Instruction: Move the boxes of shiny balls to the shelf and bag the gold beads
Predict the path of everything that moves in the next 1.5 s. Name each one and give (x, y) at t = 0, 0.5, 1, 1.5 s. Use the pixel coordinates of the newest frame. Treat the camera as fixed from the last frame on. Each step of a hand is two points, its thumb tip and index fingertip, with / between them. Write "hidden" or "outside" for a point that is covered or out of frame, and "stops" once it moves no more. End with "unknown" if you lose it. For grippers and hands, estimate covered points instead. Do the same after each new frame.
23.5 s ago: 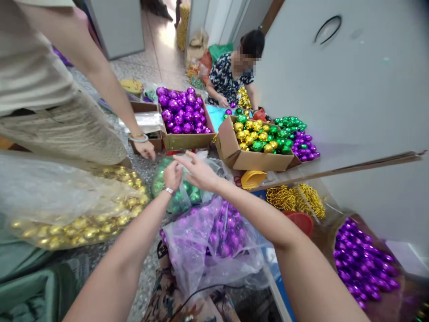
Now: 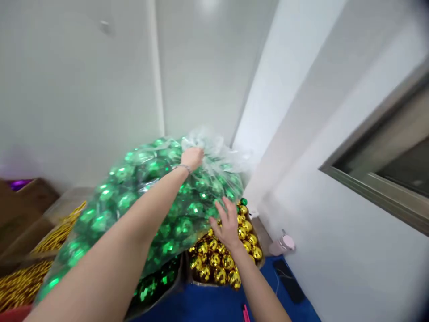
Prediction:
clear plastic bag of green balls: (151, 210) (167, 204) (146, 215) (146, 215)
right hand: (212, 213)/(215, 198) (229, 186)/(235, 179) unknown

